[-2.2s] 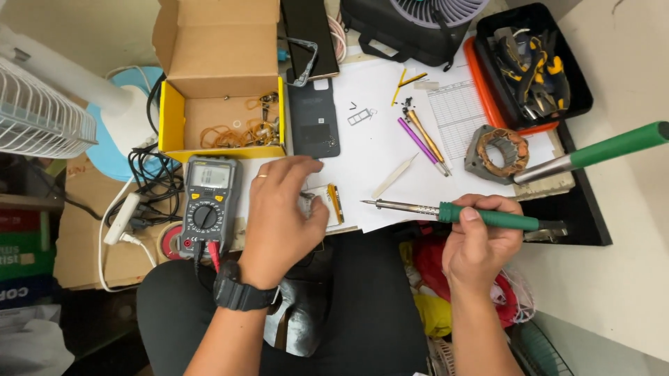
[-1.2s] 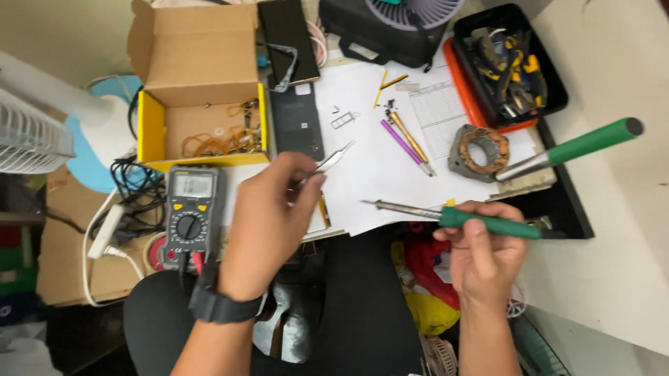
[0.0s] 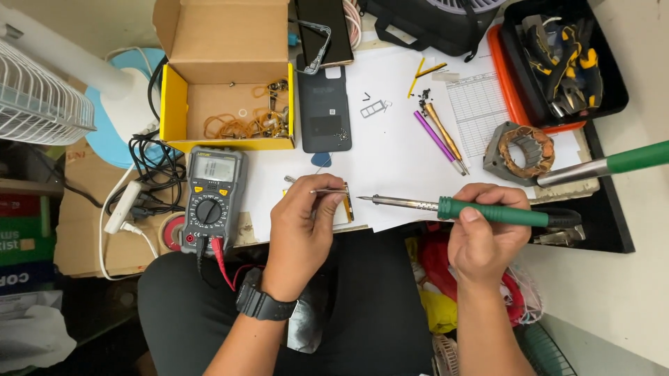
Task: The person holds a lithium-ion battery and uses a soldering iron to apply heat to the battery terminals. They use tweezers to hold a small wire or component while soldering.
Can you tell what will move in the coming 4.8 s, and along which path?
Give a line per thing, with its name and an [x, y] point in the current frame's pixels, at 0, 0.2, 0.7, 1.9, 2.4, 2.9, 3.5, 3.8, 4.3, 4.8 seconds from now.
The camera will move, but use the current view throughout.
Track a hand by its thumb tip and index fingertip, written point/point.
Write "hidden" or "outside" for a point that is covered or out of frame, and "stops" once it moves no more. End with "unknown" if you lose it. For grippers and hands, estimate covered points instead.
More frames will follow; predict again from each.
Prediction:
green-handled soldering iron: [452, 209] [445, 204] [443, 200] [439, 196] stops
right hand: [467, 205]/[488, 203] [458, 199]/[480, 200] [457, 195]/[476, 193] [453, 190]/[473, 188] stops

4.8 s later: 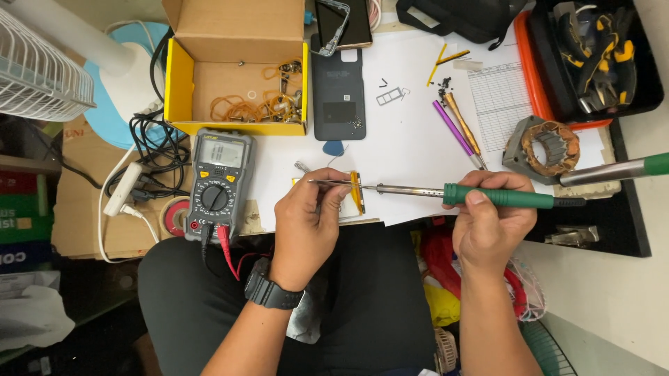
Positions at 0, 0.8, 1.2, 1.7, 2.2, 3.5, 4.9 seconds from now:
right hand: [473, 189]/[491, 186] [473, 189]/[491, 188] [472, 193]/[492, 193] [470, 196]/[491, 198] [460, 203]/[485, 197] [462, 197]/[484, 189] [463, 194]/[483, 186]

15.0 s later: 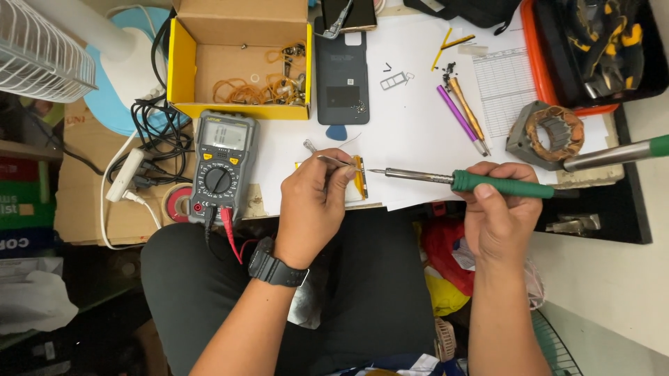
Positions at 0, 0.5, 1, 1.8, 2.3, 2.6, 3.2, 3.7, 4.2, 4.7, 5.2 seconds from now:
green-handled soldering iron: [466, 182] [497, 193] [548, 209] [531, 208] [490, 205] [476, 209] [472, 220] [473, 218] [458, 202] [448, 191] [446, 186]
metal tweezers: [337, 162] [325, 159] [375, 157] [436, 157] stops
small coil of solder wire: [310, 146] [310, 146] [310, 146] [321, 151] [327, 153] [327, 150] [324, 168] [329, 165] [327, 180] [323, 171] [319, 162]
left hand: [346, 166]/[347, 167] [343, 165]/[340, 158] [376, 167]/[370, 158] [315, 162]/[322, 162] [314, 153]/[326, 156] [313, 165]/[333, 151] [326, 212]/[330, 170] [344, 206]/[327, 181] [366, 212]/[326, 186] [326, 157]/[320, 164] [332, 157]/[325, 163]
right hand: [480, 182]/[498, 176] [518, 199]/[531, 196] [571, 219]/[586, 216] [553, 220]/[565, 218] [508, 207]/[521, 210] [495, 208]/[507, 209] [497, 227]/[502, 225] [498, 225]/[503, 224] [482, 207]/[486, 208] [470, 188]/[478, 193] [469, 181]/[477, 190]

